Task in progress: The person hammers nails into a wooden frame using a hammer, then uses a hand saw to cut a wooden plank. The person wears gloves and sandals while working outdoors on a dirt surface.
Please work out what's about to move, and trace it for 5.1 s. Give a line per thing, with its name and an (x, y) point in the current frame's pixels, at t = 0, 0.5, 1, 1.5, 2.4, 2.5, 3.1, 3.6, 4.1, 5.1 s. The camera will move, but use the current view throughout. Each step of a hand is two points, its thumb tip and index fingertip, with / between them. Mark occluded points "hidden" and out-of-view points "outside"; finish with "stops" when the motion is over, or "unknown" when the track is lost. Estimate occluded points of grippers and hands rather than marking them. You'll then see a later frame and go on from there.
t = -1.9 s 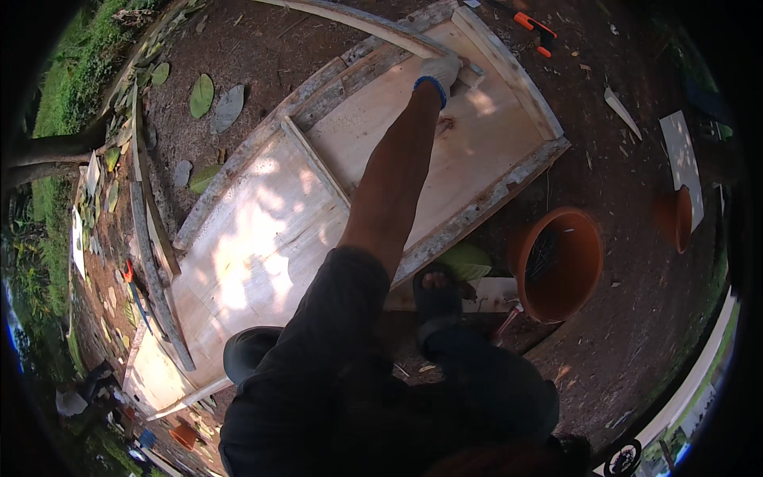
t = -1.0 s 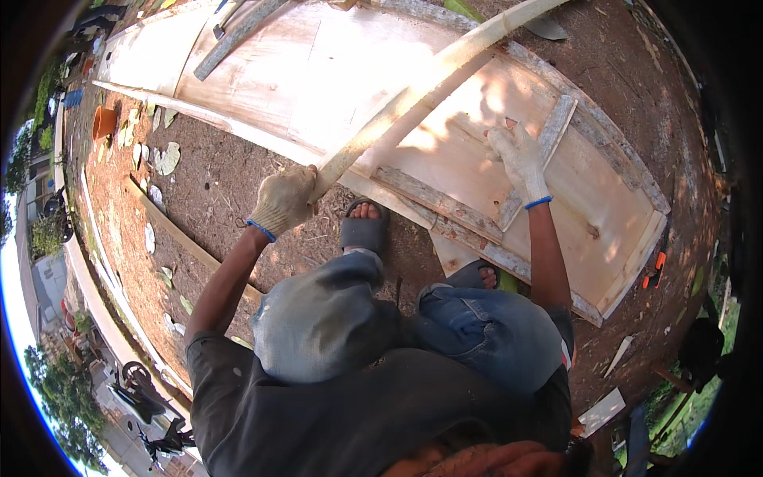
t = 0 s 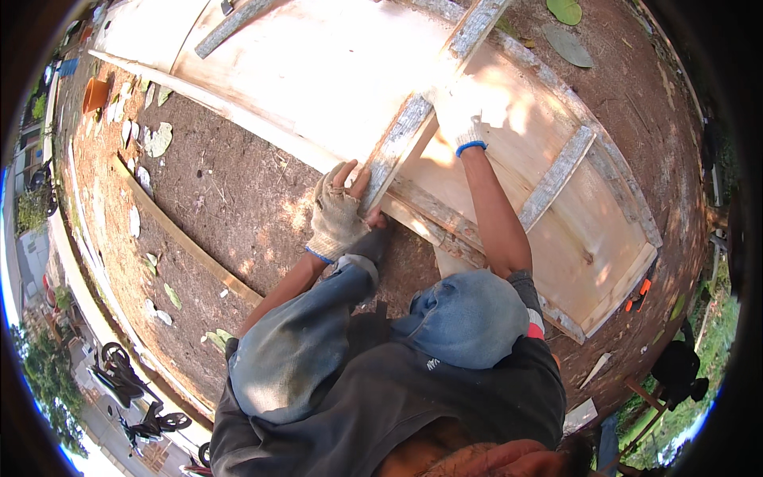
long wooden plank with bark edge: (439, 75) (416, 61) (412, 53) (400, 58) (416, 12) (414, 3) outside (387, 19) (346, 70) (355, 104)
left hand: (374, 207)/(365, 168) (388, 173)/(361, 141) (387, 122)/(362, 95) (369, 140)/(345, 116) (347, 124)/(324, 94) (336, 121)/(316, 90) (322, 123)/(305, 93) (302, 144)/(299, 96) (275, 172)/(257, 135) (353, 116)/(330, 96)
right hand: (426, 91)/(436, 87) (397, 107)/(417, 83) (444, 140)/(449, 128) (493, 194)/(503, 181) (542, 243)/(547, 241) (545, 239)/(549, 236) (625, 287)/(624, 297) (622, 301)/(629, 309) (616, 296)/(625, 303) (639, 330)/(634, 335)

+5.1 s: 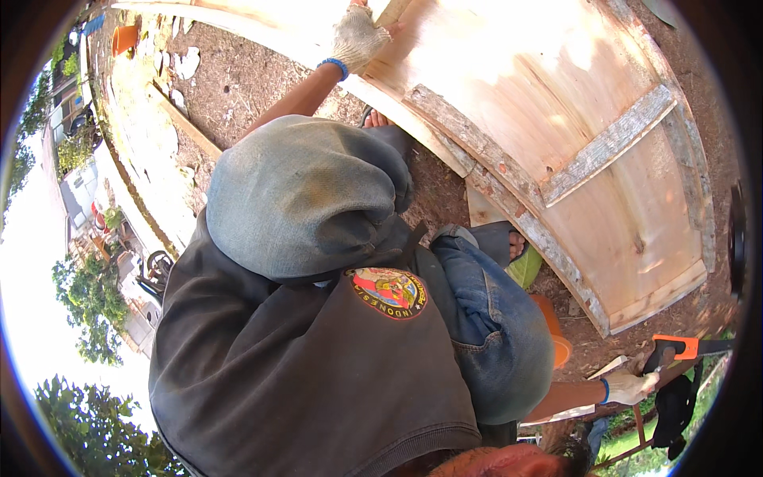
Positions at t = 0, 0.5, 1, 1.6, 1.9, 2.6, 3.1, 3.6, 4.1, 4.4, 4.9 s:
long wooden plank with bark edge: (393, 10) outside outside outside outside outside outside outside outside stops
pruning saw with orange and black handle: (691, 347) (694, 172) (627, 82) outside outside (593, 2) (622, 38) (652, 167) (622, 177) stops
left hand: (390, 22)/(364, 1) (409, 35)/(376, 11) (411, 40)/(381, 14) (404, 45)/(380, 24) (406, 43)/(382, 23) (420, 58)/(397, 28) (419, 51)/(401, 29) (414, 38)/(396, 11) (407, 16)/(411, 13) (404, 16)/(406, 5) (444, 19)/outside
right hand: (657, 369)/(650, 369) (687, 267)/(686, 270) (668, 144)/(676, 152) (641, 12)/(657, 30) outside/(645, 7) (655, 52)/(668, 71) (680, 84)/(689, 103) (674, 229)/(674, 231) (606, 229)/(618, 226) (582, 208)/(602, 209) (584, 213)/(610, 219)

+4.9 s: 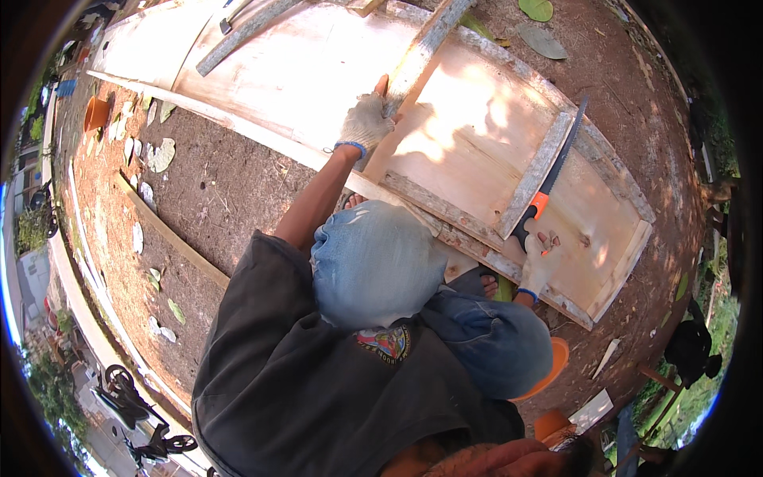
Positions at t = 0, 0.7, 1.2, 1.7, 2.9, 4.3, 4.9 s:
long wooden plank with bark edge: (423, 48) (394, 83) (397, 77) (415, 50) (401, 59) (398, 10) outside
left hand: (395, 116)/(381, 79) (385, 119)/(366, 85) (382, 120)/(363, 86) (384, 123)/(367, 87) (374, 152)/(354, 135) (343, 155)/(325, 131) (341, 152)/(322, 131)
right hand: (530, 236)/(551, 232) (528, 242)/(546, 237) (525, 248)/(545, 239) (538, 189)/(557, 176) (397, 26)/(416, 35) (492, 249)/(507, 246) (505, 238)/(524, 235)

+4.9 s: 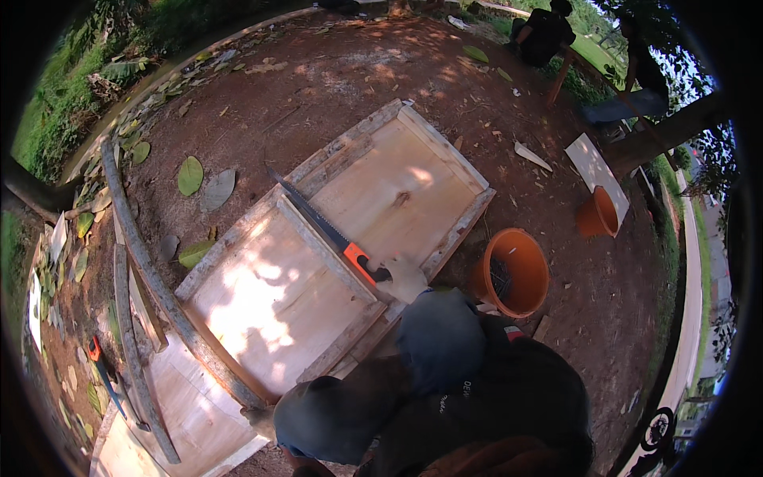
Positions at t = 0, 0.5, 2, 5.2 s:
long wooden plank with bark edge: (161, 296) (170, 307) (187, 324) (189, 321)
pruning saw with orange and black handle: (348, 248) (347, 245) (339, 214) hidden
right hand: (381, 287)/(384, 264) (379, 266)/(398, 247) (385, 216)/(387, 212) unknown

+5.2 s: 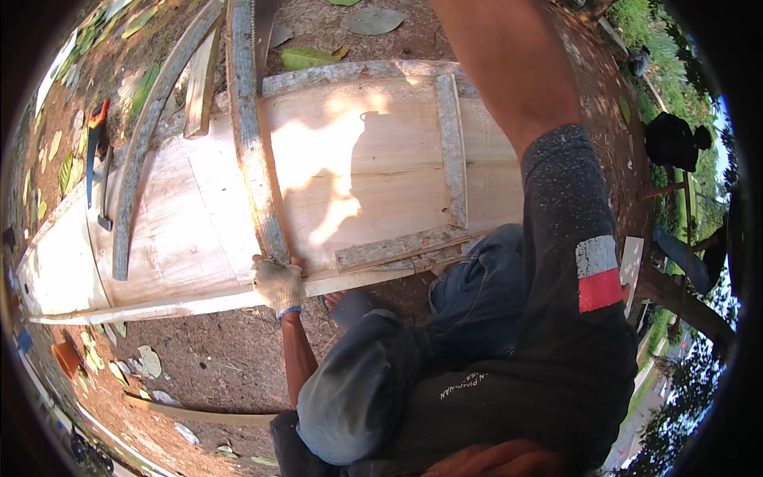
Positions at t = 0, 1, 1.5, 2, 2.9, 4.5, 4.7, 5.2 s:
long wooden plank with bark edge: (248, 119) (244, 119) (247, 119) (254, 131) (256, 138) (247, 131) (240, 131) (234, 133)
pruning saw with orange and black handle: hidden outside outside (251, 59) hidden hidden (495, 85) (458, 150)
left hand: (296, 261)/(267, 260) (290, 262)/(261, 260) (293, 261)/(266, 261) (296, 259)/(268, 259) (296, 259)/(267, 259) (288, 257)/(257, 256) (286, 259)/(250, 253) (272, 274)/(248, 258)

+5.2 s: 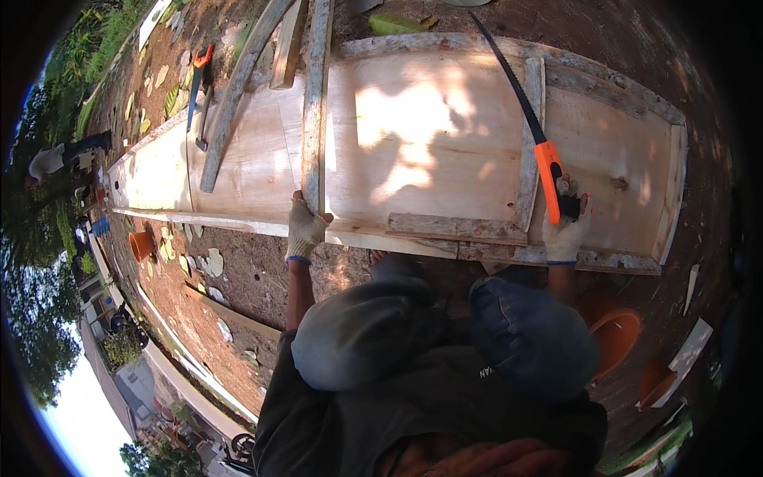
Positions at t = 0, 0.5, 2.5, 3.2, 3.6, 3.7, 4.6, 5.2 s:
long wooden plank with bark edge: (316, 89) (333, 178) (325, 165) (326, 162) (327, 158) (328, 158) (330, 157) (331, 152)
pruning saw with orange and black handle: (541, 143) (558, 138) (377, 212) (355, 208) (359, 209) (373, 213) (415, 227) (370, 213)
left hand: (329, 218)/(312, 199) (342, 328)/(336, 299) (332, 219)/(320, 227) (303, 219)/(307, 232) (311, 229)/(324, 235) (312, 229)/(324, 233) (308, 231)/(323, 235) (312, 227)/(320, 229)
right hand: (589, 197)/(575, 182) (590, 187)/(588, 181) (426, 242)/(427, 234) (402, 228)/(406, 220) (406, 231)/(415, 224) (417, 238)/(426, 230) (449, 265)/(456, 255) (420, 247)/(427, 239)

